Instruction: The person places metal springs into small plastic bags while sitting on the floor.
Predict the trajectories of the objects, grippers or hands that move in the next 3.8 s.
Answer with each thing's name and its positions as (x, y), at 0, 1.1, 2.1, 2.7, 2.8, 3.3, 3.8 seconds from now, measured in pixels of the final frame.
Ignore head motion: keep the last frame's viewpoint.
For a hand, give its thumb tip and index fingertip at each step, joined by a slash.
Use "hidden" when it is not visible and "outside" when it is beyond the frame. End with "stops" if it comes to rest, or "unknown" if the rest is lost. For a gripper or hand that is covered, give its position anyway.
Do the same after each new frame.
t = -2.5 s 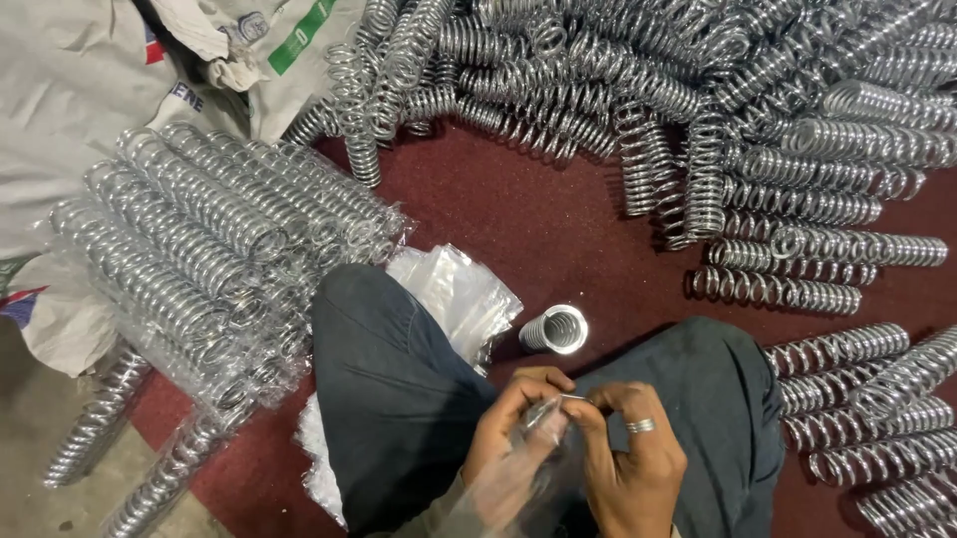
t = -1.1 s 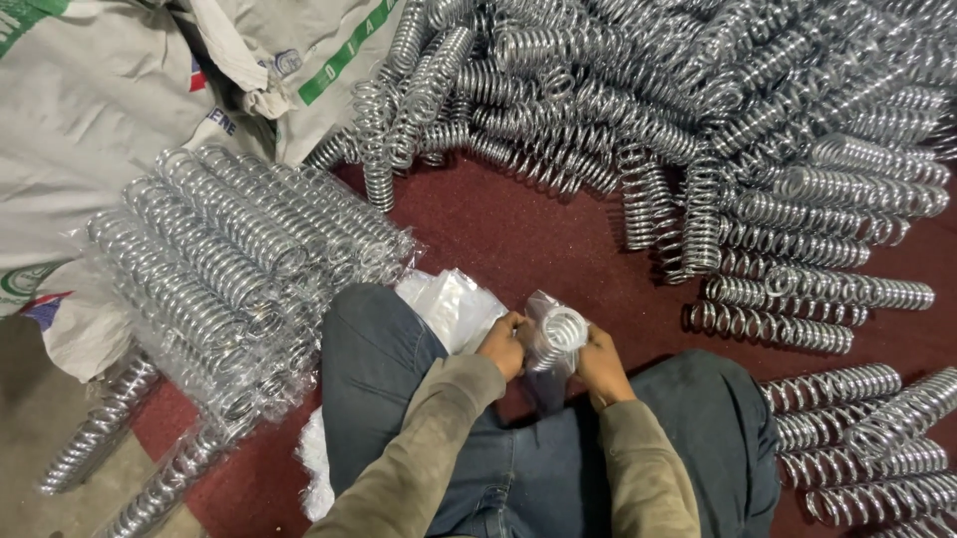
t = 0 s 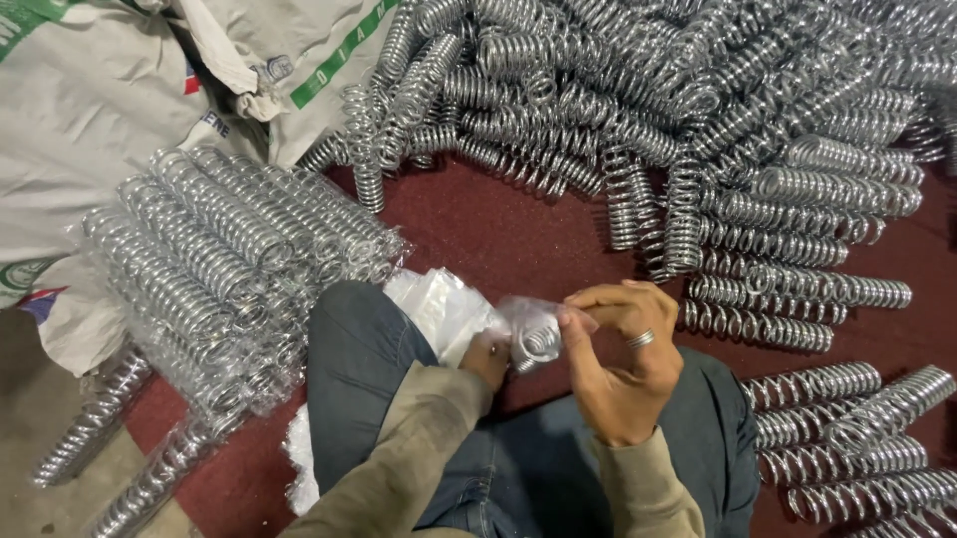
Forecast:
chrome coil spring: (534, 344) (521, 339) (541, 391) (131, 249) (124, 240) (136, 252) (136, 252)
clear plastic bag: (531, 329) (523, 335) (538, 386) (133, 249) (125, 240) (136, 252) (136, 252)
left hand: (505, 338)/(506, 343) (530, 401)/(505, 334) (511, 411)/(505, 395) (192, 267)/(78, 252) (192, 266)/(90, 244) outside outside
right hand: (564, 307)/(578, 333) (539, 375)/(531, 350) (569, 424)/(564, 380) (559, 443)/(558, 399) (574, 440)/(570, 402) (412, 264)/(408, 229) (394, 165)/(368, 108)

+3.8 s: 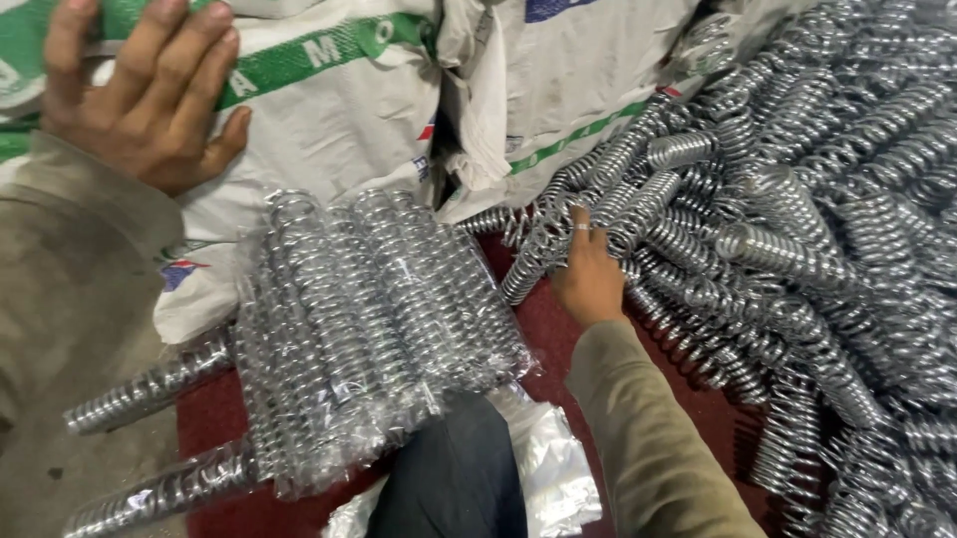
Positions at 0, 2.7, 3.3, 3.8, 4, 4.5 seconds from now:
pair of chrome springs: (561, 239) (565, 299) (560, 301) (637, 400) (633, 382) outside
left hand: (253, 108)/(234, 22) (227, 129)/(238, 112) (492, 282)/(485, 253) (493, 279)/(495, 249) stops
right hand: (570, 276)/(576, 212) (638, 418)/(658, 379) (566, 338)/(587, 307) (624, 471)/(668, 420) (617, 452)/(665, 369) outside

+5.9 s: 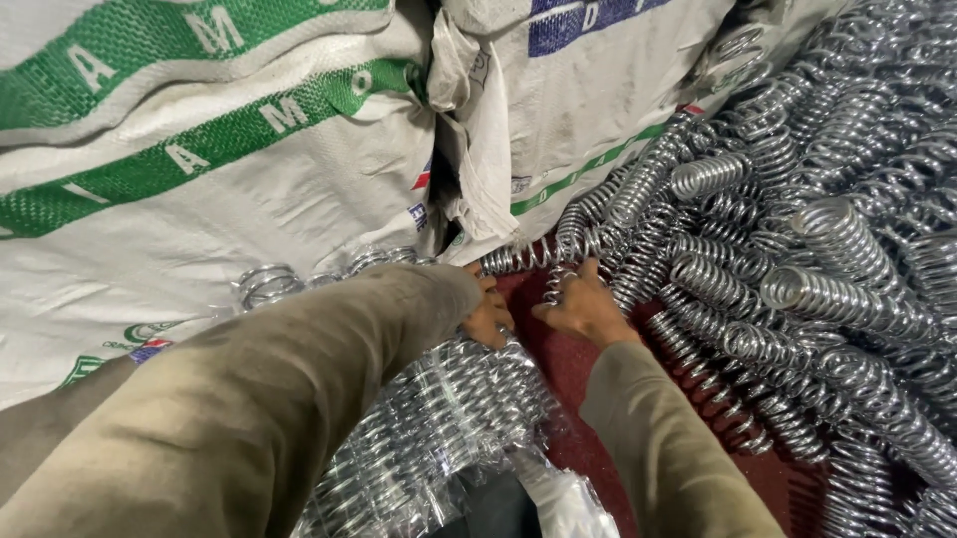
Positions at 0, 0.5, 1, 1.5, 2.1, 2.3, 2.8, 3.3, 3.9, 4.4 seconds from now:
pair of chrome springs: (583, 262) (647, 354) hidden hidden hidden hidden hidden hidden hidden hidden
chrome coil spring: (520, 259) (520, 259) (520, 259) (520, 259) (520, 259) (533, 277) (505, 280) (581, 293) (632, 421) outside
chrome coil spring: hidden (688, 321) (688, 321) (688, 321) (688, 321) (688, 321) (688, 321) (657, 292) (696, 391) (784, 517)
bunch of bagged springs: (511, 381) (511, 381) (511, 381) (511, 381) (511, 381) (511, 381) (511, 381) (511, 381) (553, 366) (572, 362)
left hand: (502, 346)/(510, 324) (501, 346)/(507, 326) (508, 347)/(517, 326) (508, 346)/(519, 326) (505, 348)/(515, 326) (497, 353)/(506, 326) (488, 345)/(500, 322) (503, 342)/(515, 327) (516, 348)/(543, 319) (542, 349)/(551, 302)
right hand: (538, 310)/(559, 293) (657, 357)/(674, 355) unknown

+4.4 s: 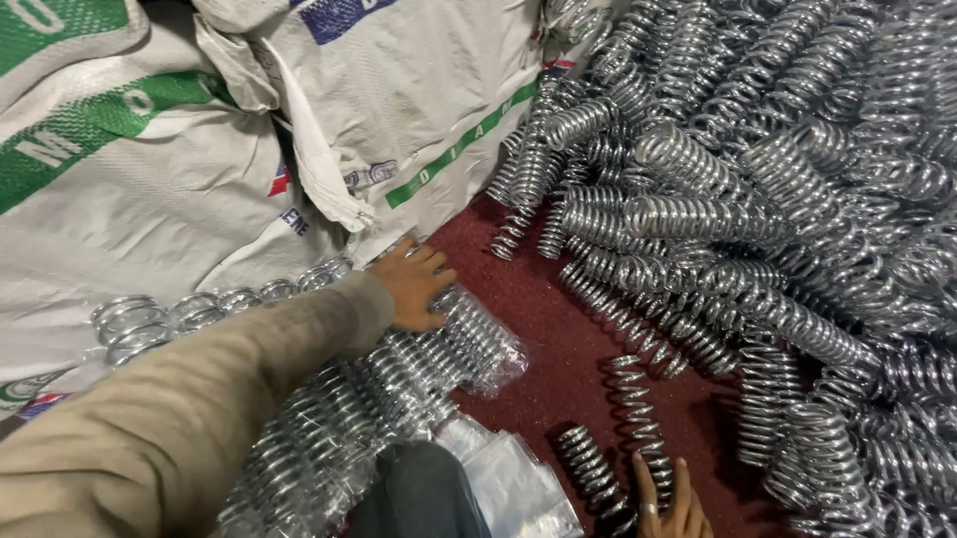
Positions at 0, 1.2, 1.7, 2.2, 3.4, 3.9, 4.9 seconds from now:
bunch of bagged springs: (471, 329) (484, 293) (468, 274) (476, 279) (468, 296) stops
clear plastic bag: hidden hidden hidden hidden (512, 466) (515, 472) outside
left hand: (450, 323)/(457, 276) (557, 360)/(528, 296) (531, 326)/(544, 302) (521, 335)/(541, 303) (498, 452)/(485, 419) (473, 440)/(483, 406) outside

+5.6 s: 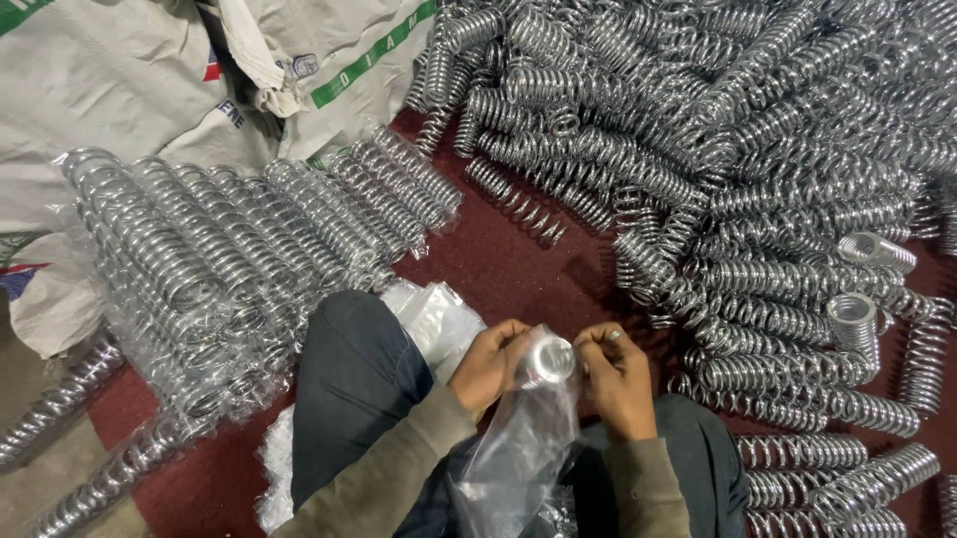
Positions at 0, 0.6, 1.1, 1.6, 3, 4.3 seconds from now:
chrome coil spring: (544, 363) (538, 361) (545, 325) (523, 407) hidden hidden
clear plastic bag: (523, 426) (529, 352) (547, 317) (523, 408) hidden hidden
chrome coil spring: (658, 273) (658, 273) (658, 273) (658, 273) (643, 282) (580, 377)
clear plastic bag: hidden (501, 483) (501, 483) hidden (522, 484) (487, 484)
left hand: (546, 336)/(544, 351) (509, 357)/(505, 362) (543, 376)/(529, 350) (540, 415)/(551, 386) (518, 408)/(497, 404) (489, 460)/(509, 459)
right hand: (583, 350)/(573, 354) (549, 374)/(551, 366) (520, 409)/(539, 361) (530, 417)/(521, 418) (683, 328)/(682, 294) (558, 495)/(547, 413)

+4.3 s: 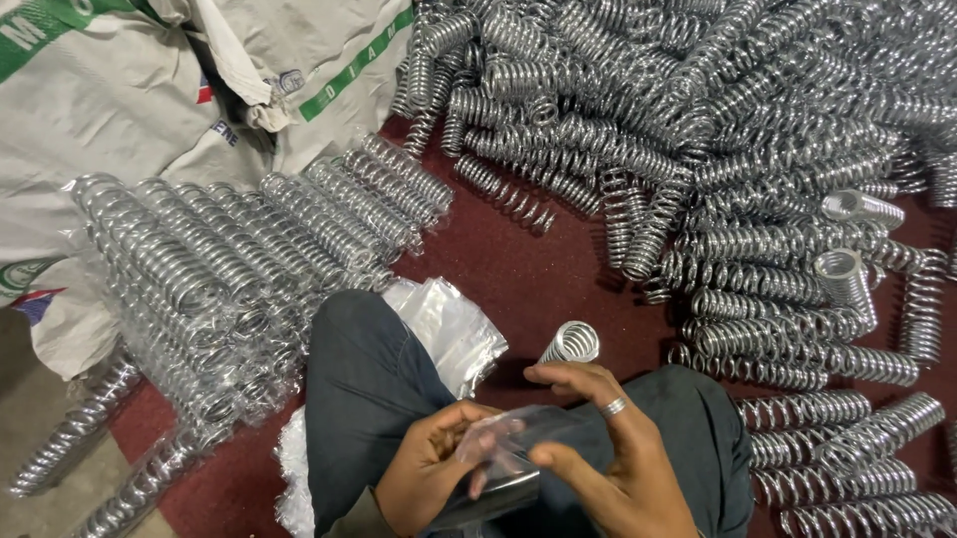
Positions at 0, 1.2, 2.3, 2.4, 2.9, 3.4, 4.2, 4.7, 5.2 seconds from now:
chrome coil spring: (568, 348) (568, 348) (568, 359) (569, 364) (530, 386) (541, 398) (375, 183) (356, 206) (368, 203)
clear plastic bag: (496, 463) (543, 425) (583, 336) (568, 351) (534, 379) (544, 397) (372, 188) (352, 210) (364, 208)
left hand: (491, 431)/(511, 431) (550, 351)/(559, 366) (547, 391)/(554, 346) (557, 393)/(557, 349) (543, 416)/(522, 356) (587, 406)/(571, 384) (425, 242)/(419, 190) (344, 169)/(307, 178) (379, 170)/(352, 149)
right hand: (548, 443)/(537, 375) (600, 379)/(593, 385) (576, 392)/(573, 371) (570, 400)/(567, 384) (551, 371)/(540, 361) (559, 390)/(585, 357) (643, 462)/(640, 458) unknown

